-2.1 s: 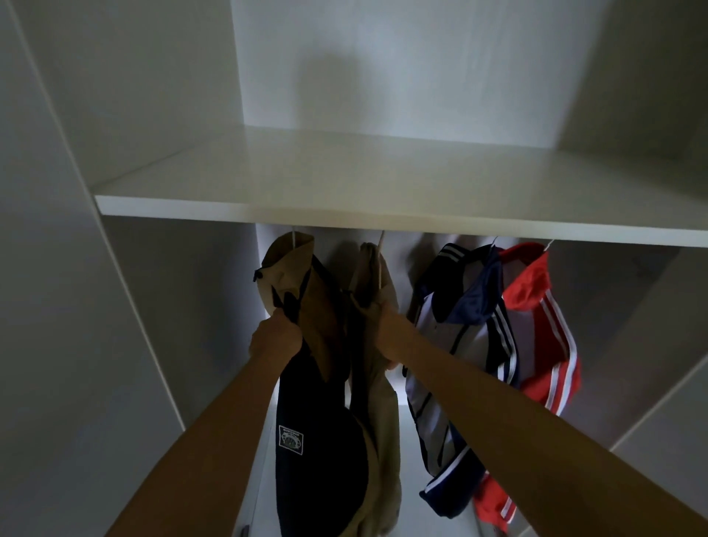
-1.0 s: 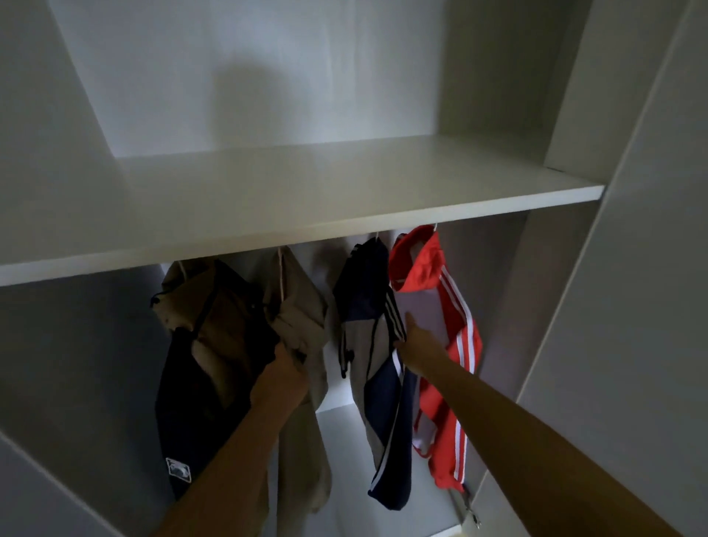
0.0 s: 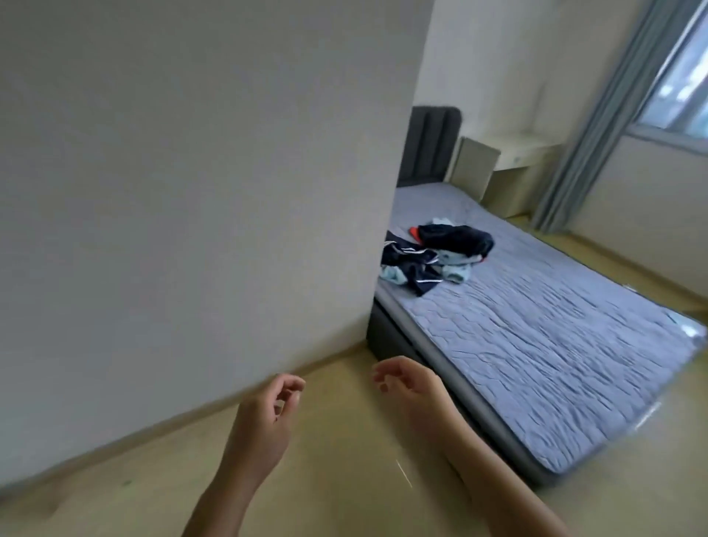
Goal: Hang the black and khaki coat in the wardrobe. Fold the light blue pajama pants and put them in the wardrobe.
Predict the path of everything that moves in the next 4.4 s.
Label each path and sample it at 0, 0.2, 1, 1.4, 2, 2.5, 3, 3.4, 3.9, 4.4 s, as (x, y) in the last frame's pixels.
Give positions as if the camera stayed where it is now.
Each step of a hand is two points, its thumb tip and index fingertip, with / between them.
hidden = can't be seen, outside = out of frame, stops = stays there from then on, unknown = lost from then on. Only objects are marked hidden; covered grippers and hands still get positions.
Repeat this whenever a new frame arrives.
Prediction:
light blue pajama pants: (393, 273) (393, 273) (393, 273) (393, 273) (383, 229) (435, 212) (501, 115) (550, 41) (547, 87) (582, 106)
navy track garment with white stripes: (412, 262) (412, 262) (412, 262) (412, 262) (403, 254) (426, 231) (492, 173) (449, 181) stops
left hand: (297, 396)/(310, 394) (394, 337)/(407, 336) (448, 245)/(452, 247) (415, 268)/(412, 269) (404, 277)/(399, 261) (422, 228)/(425, 219) (471, 148)/(476, 136) (522, 77)/(525, 63) (556, 120)/(553, 115) (602, 105)/(605, 104)
right hand: (390, 382)/(372, 376) (467, 338)/(454, 328) (483, 248)/(474, 246) (445, 269)/(440, 267) (423, 274)/(425, 271) (438, 253)/(443, 246) (485, 178)/(501, 169) (508, 156)/(519, 148) (590, 120)/(588, 126) (616, 105)/(632, 99)

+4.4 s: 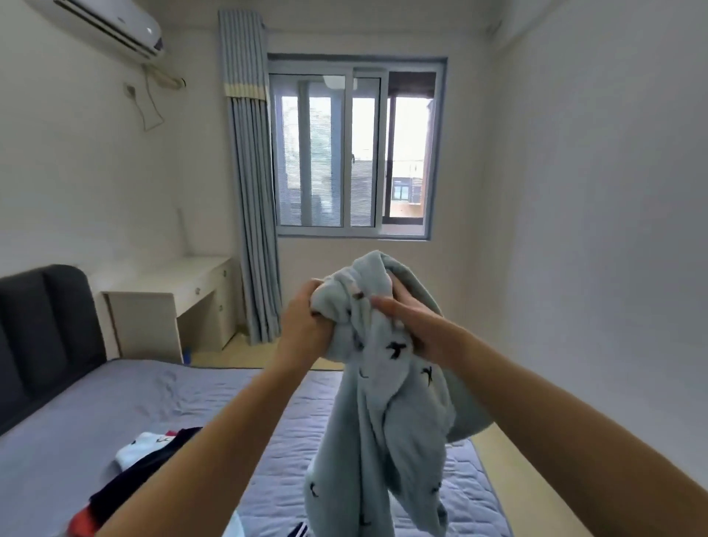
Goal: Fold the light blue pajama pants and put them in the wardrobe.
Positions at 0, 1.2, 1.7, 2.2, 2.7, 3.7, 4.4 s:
light blue pajama pants: (382, 399) (346, 391) (381, 419) (391, 421) (417, 375) (396, 309) (408, 329)
left hand: (337, 299)/(338, 295) (238, 286)/(238, 298) (358, 334)/(366, 301) (353, 406)/(346, 326) (372, 368)/(373, 354) (250, 212)/(231, 213) (292, 217)/(307, 208)
right hand: (365, 300)/(364, 273) (378, 319)/(378, 305) (380, 326)/(391, 265) (420, 312)/(406, 301) (457, 228)/(442, 227) (564, 199)/(591, 191) (511, 213)/(499, 198)

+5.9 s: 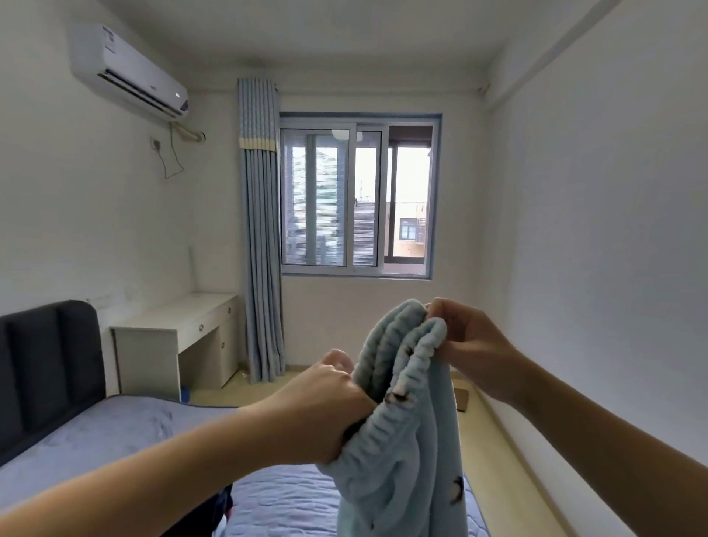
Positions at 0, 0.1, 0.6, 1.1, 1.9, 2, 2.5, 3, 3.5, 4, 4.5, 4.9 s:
light blue pajama pants: (404, 448) (415, 452) (378, 461) (345, 459) (343, 446) (341, 444) (357, 461) (364, 450) (362, 440) (340, 420) (344, 391) (371, 364)
left hand: (369, 419)/(365, 431) (366, 410)/(357, 419) (338, 384)/(336, 376) (320, 382)/(311, 384) (255, 397)/(258, 385) (264, 406)/(269, 391) (285, 445)/(308, 431) (296, 415)/(303, 404) (302, 411)/(300, 398) (263, 377)/(262, 362) (290, 294)/(289, 265) (303, 291)/(316, 288)
right hand: (419, 346)/(424, 338) (440, 345)/(450, 339) (432, 391)/(410, 385) (429, 384)/(437, 386) (443, 380)/(440, 377) (431, 396)/(434, 392) (410, 404)/(421, 398) (436, 400)/(443, 400) (435, 379)/(439, 382) (426, 358)/(420, 357) (407, 295)/(403, 274) (453, 288)/(433, 279)

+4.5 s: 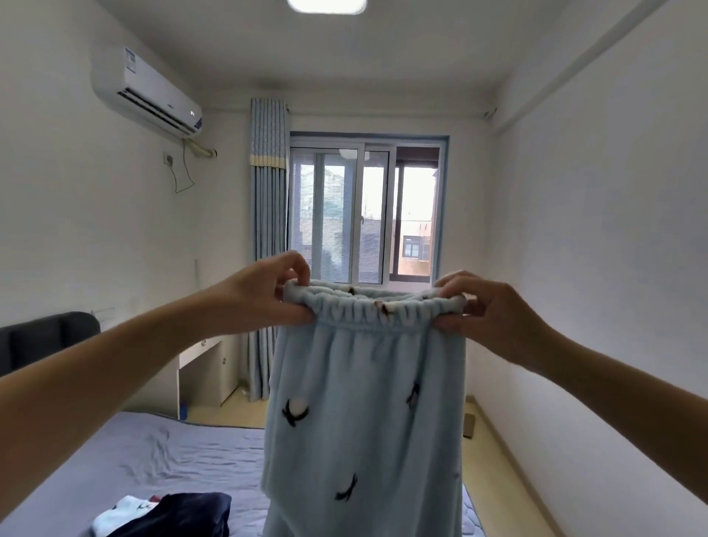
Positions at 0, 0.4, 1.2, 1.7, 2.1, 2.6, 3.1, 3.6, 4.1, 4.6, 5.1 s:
light blue pajama pants: (367, 426) (399, 394) (436, 371) (451, 389) (455, 391) (440, 381) (440, 413) outside outside outside outside
left hand: (310, 319)/(311, 289) (326, 317)/(338, 314) (398, 240)/(393, 236) (419, 246)/(415, 248) (409, 273)/(391, 286) (408, 279)/(397, 273) (414, 373)/(404, 360) outside outside outside outside
right hand: (434, 324)/(430, 302) (483, 318)/(460, 308) (477, 246)/(471, 234) (475, 267)/(472, 269) (484, 276)/(473, 289) (464, 283)/(454, 269) (480, 360)/(466, 344) outside outside outside outside

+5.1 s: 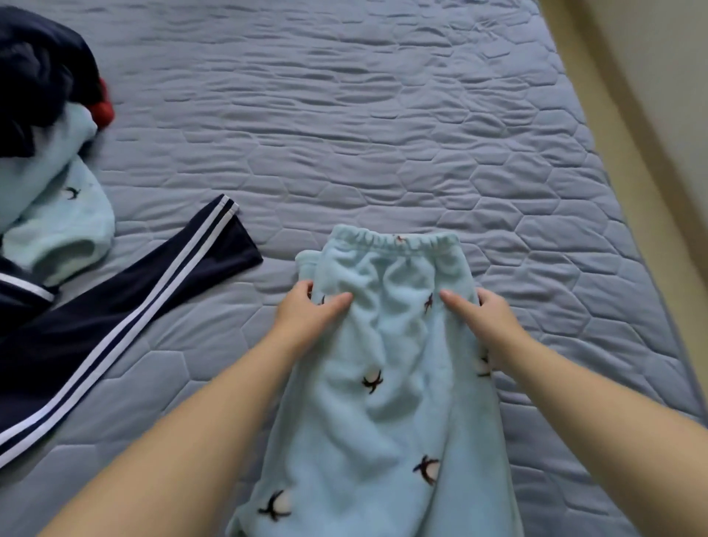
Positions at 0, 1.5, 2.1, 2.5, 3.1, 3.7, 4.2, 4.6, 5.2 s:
light blue pajama pants: (385, 387) (378, 461) (373, 458) (372, 461) (371, 448) (371, 452) (369, 458) (374, 451) (375, 443)
left hand: (351, 296)/(330, 290) outside outside outside outside outside outside outside (306, 407)/(285, 416)
right hand: (438, 293)/(444, 297) outside outside outside outside outside outside (487, 521)/(478, 531) (451, 379)/(439, 399)

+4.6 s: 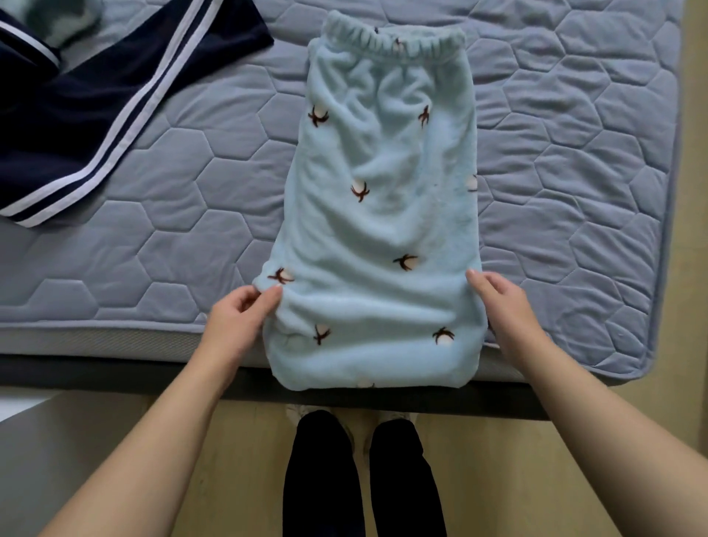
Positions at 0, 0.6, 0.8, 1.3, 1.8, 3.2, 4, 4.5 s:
light blue pajama pants: (382, 210) (382, 212) (381, 221) (380, 225) (379, 219) (413, 325) (375, 196) (372, 194)
left hand: (275, 287)/(280, 296) (323, 179)/(302, 190) (288, 163)/(283, 187) (304, 53)/(297, 74) (382, 114)/(377, 57) (215, 395)/(206, 362) (275, 106)/(270, 121) (271, 119)/(261, 119)
right hand: (463, 271)/(454, 280) (456, 167)/(441, 186) (468, 165)/(461, 191) (476, 62)/(474, 86) (394, 118)/(411, 67) (615, 363)/(572, 334) (456, 104)/(459, 139) (465, 90)/(459, 113)

